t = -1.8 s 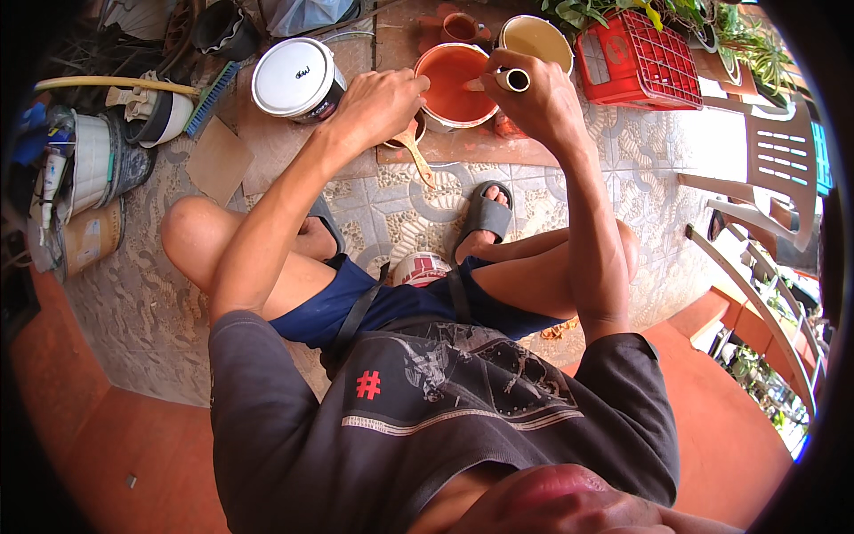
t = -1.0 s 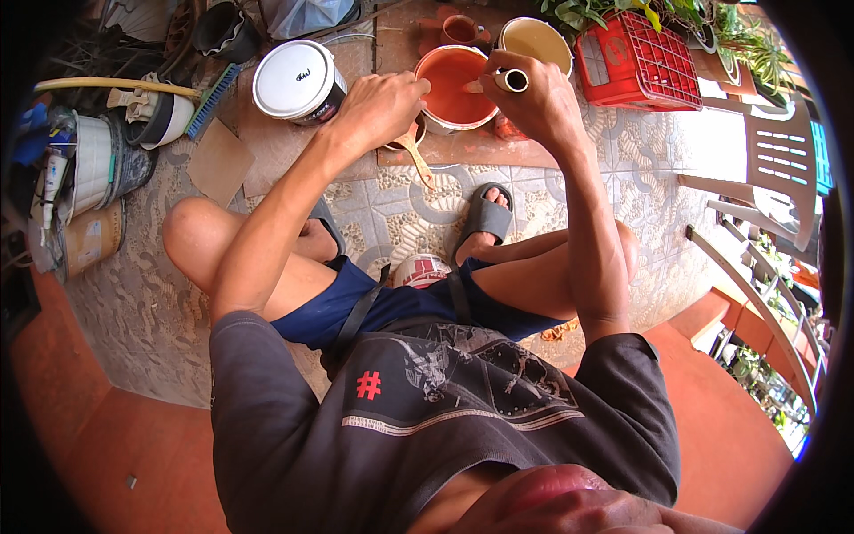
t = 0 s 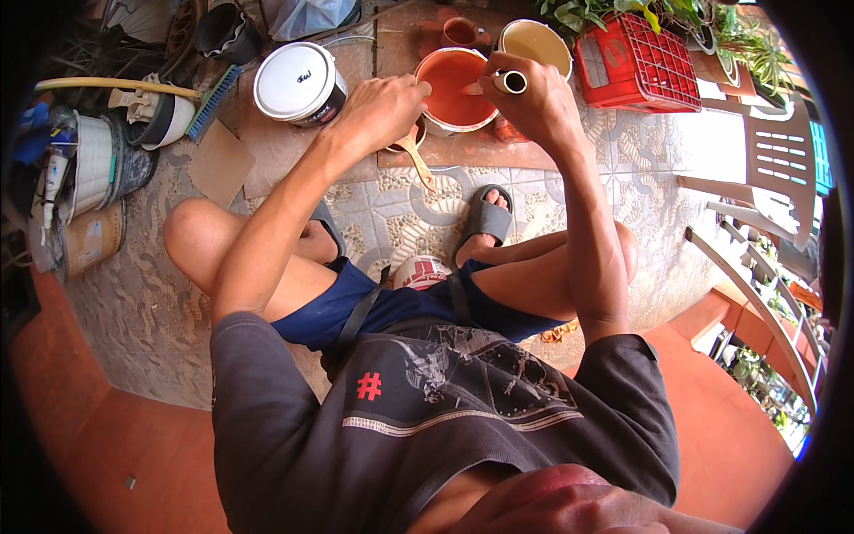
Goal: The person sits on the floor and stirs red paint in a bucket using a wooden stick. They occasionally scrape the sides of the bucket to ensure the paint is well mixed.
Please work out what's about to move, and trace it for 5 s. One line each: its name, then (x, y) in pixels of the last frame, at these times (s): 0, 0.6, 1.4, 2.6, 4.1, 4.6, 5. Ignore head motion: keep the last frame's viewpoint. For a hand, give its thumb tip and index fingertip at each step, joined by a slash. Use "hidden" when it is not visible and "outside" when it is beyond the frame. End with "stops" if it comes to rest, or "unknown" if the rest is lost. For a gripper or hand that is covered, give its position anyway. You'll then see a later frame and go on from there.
pale hollow stirring stick: (499, 81) (498, 82) (497, 80) (497, 80) (482, 75) (494, 77) (493, 76)

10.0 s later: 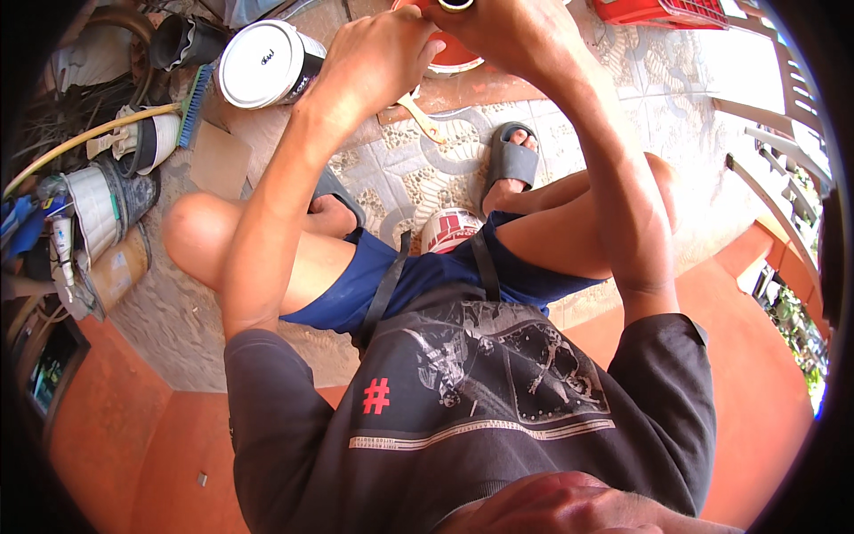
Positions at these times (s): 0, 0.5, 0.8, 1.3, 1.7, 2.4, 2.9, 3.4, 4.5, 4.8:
pale hollow stirring stick: (454, 4) outside outside (478, 6) (477, 3) (475, 14) (474, 13) (461, 14) hidden hidden
left hand: (430, 45)/(421, 35) (420, 40)/(413, 26) (420, 40)/(415, 27) (420, 39)/(414, 24) (417, 40)/(411, 24) (419, 48)/(415, 30) (423, 46)/(420, 29) (429, 40)/(411, 27) outside outside
right hand: (444, 9)/(449, 1) (463, 6)/outside (471, 7)/outside (459, 20)/outside (461, 18)/outside (462, 21)/(463, 8) (462, 27)/(452, 0) (440, 35)/outside outside outside

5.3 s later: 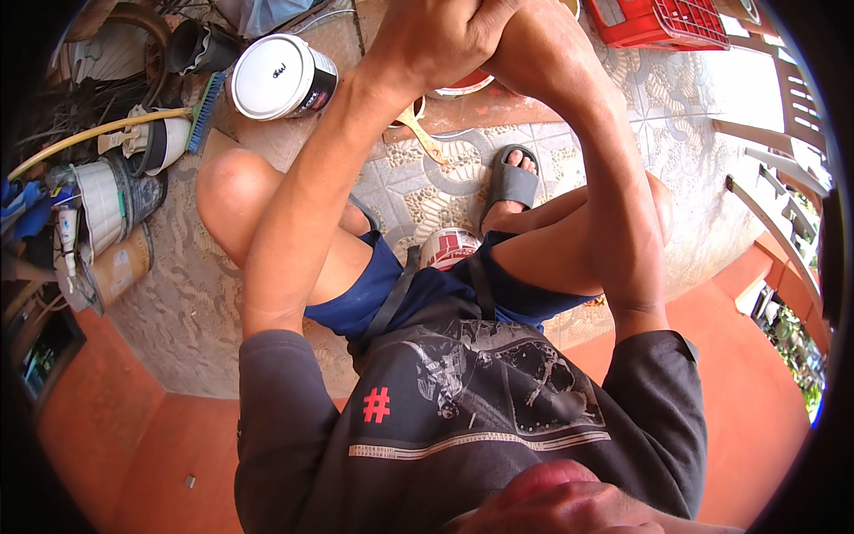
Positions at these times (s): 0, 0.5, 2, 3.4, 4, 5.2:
pale hollow stirring stick: hidden hidden (467, 27) (478, 45) (494, 34) (464, 21)
right hand: (464, 22)/(469, 14) (457, 47)/(464, 20) (457, 42)/(470, 23) (467, 44)/(476, 34) (477, 31)/(485, 25) (461, 28)/(466, 23)

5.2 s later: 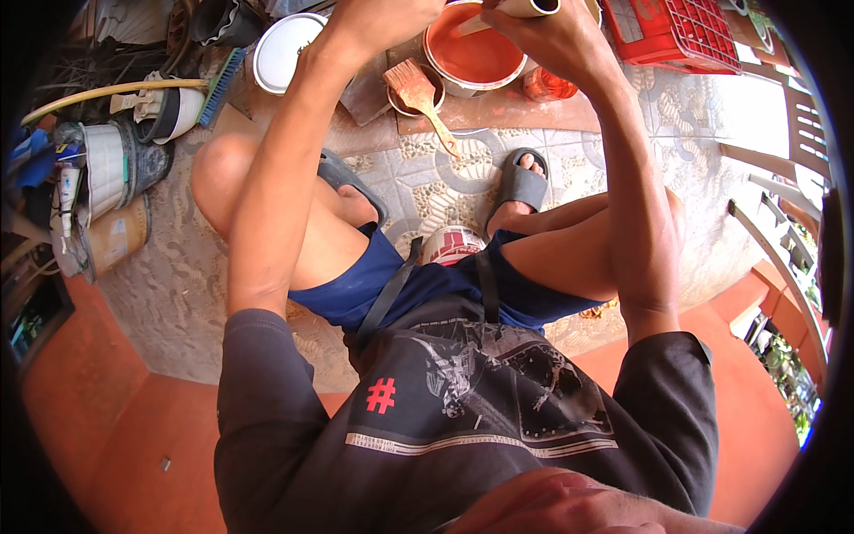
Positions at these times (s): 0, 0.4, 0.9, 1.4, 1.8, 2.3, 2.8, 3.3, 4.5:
pale hollow stirring stick: (499, 13) (503, 33) (516, 31) (514, 15) (494, 20) (498, 28) (523, 23) (521, 11) (522, 24)
right hand: (496, 19)/(500, 16) (496, 26)/(507, 25) (514, 21)/(519, 25) (503, 17)/(510, 11) (492, 15)/(494, 5) (491, 17)/(497, 14) (518, 8)/(516, 13) (511, 4)/outside (508, 10)/(520, 5)

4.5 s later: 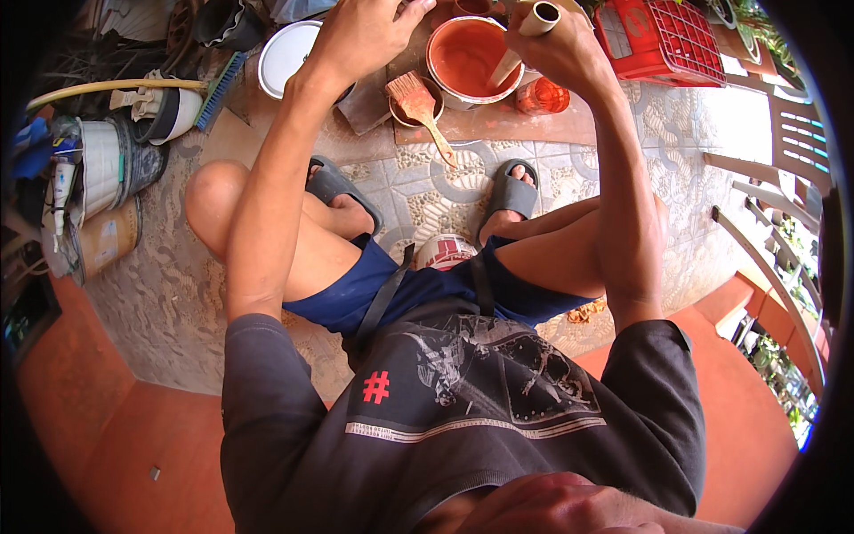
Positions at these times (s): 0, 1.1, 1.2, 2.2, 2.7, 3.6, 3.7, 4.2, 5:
pale hollow stirring stick: (520, 44) (500, 34) (503, 34) (501, 28) (503, 29) (501, 39) (498, 30) (501, 29) (508, 44)
left hand: (426, 1)/outside (427, 9)/(426, 0) (427, 10)/(427, 1) (429, 9)/(430, 0) (432, 8)/outside (430, 11)/(429, 4) (430, 12)/(430, 5) stops
right hand: (509, 31)/(520, 26) (499, 25)/(503, 19) (501, 24)/(504, 18) (497, 24)/(503, 18) (499, 19)/(509, 14) (494, 20)/(496, 15) (494, 15)/(498, 13) (497, 14)/(503, 15) (501, 22)/(505, 23)

